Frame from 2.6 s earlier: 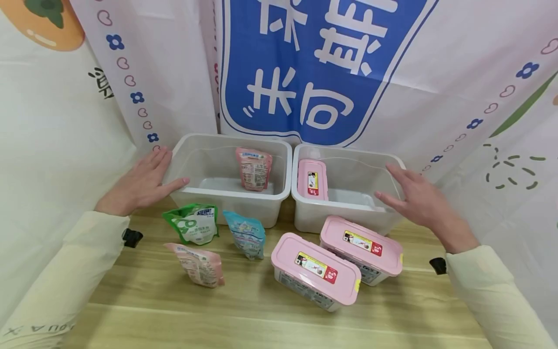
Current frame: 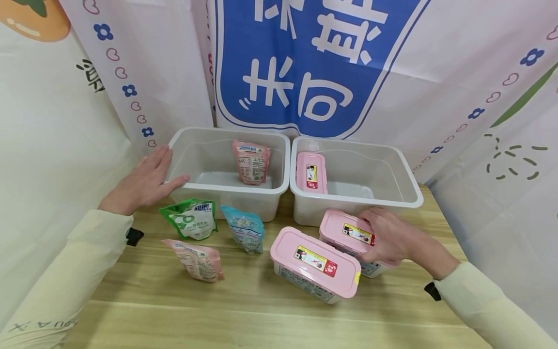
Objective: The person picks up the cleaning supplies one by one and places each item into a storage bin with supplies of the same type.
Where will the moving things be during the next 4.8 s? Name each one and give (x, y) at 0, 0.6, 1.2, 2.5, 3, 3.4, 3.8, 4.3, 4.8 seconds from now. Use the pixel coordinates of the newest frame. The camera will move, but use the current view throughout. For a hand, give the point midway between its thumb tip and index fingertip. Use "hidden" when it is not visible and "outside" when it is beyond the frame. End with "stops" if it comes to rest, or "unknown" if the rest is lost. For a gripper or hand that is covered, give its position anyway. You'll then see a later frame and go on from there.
white tub with pink lid: (359, 241) (361, 244) (370, 247) (388, 233) (394, 220) (396, 203) (390, 184) (380, 164) (369, 151)
right hand: (351, 237) (352, 238) (360, 244) (377, 229) (382, 214) (383, 197) (378, 175) (371, 152) (359, 142)

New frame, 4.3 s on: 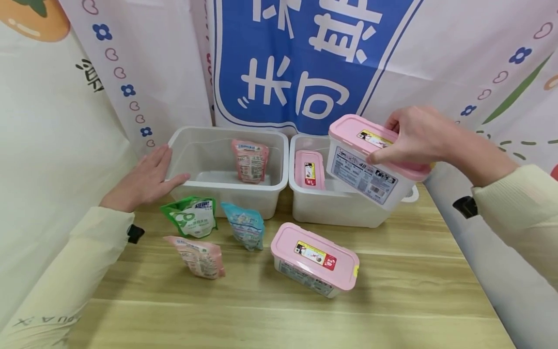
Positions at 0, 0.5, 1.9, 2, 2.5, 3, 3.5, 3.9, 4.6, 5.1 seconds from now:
white tub with pink lid: (377, 160) (365, 148) (354, 156) (353, 158) (347, 164) (346, 167) (345, 170) (345, 171) (342, 173) (341, 174)
right hand: (367, 149) (355, 139) (342, 147) (341, 149) (339, 158) (336, 164) (334, 166) (333, 169) stops

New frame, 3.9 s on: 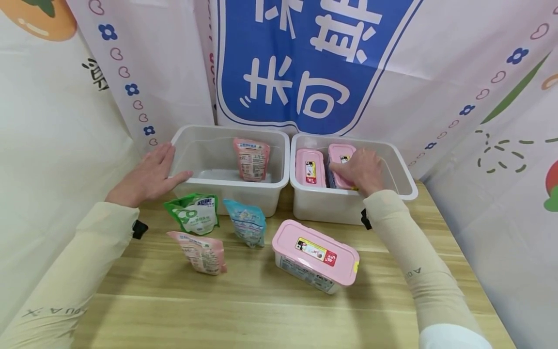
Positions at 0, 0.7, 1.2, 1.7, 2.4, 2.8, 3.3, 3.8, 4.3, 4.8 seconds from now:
right hand: (334, 168) (332, 167) (332, 170) (331, 171) (331, 175) (337, 173) (344, 165) (336, 182) (321, 209) (314, 240)

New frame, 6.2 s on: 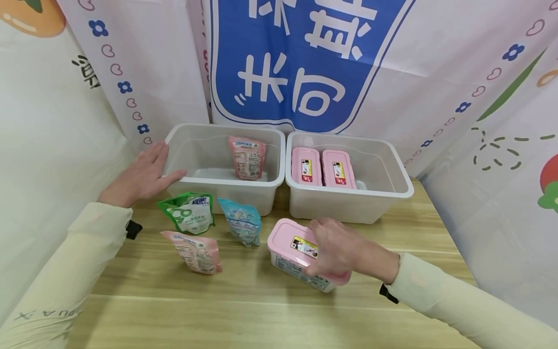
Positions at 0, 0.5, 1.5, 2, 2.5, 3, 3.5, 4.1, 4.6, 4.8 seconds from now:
white tub with pink lid: (310, 255) (310, 255) (327, 252) (335, 246) (344, 232) (354, 216) (362, 198) (374, 183) (384, 174) (389, 170)
right hand: (302, 252) (302, 254) (320, 249) (326, 241) (334, 228) (342, 212) (348, 190) (360, 172) (372, 161) (375, 158)

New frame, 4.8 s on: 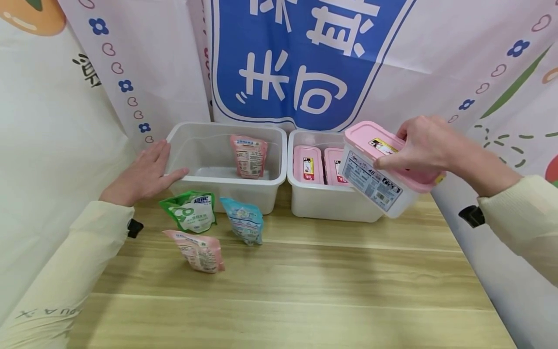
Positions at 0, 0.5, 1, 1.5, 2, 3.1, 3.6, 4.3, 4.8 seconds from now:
white tub with pink lid: (391, 168) (397, 156) (399, 147) (395, 145) (388, 150) (375, 164) (374, 167) (372, 168) (370, 170)
right hand: (378, 156) (382, 148) (387, 137) (382, 132) (374, 138) (360, 161) (360, 166) (358, 167) (356, 172)

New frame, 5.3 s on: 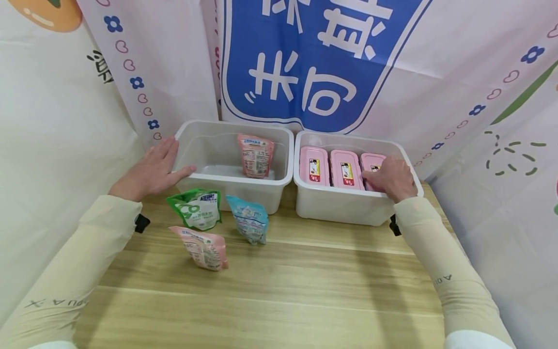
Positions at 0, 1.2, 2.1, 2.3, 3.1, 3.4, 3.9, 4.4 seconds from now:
right hand: (364, 177) (369, 175) (387, 167) (390, 169) (390, 174) stops

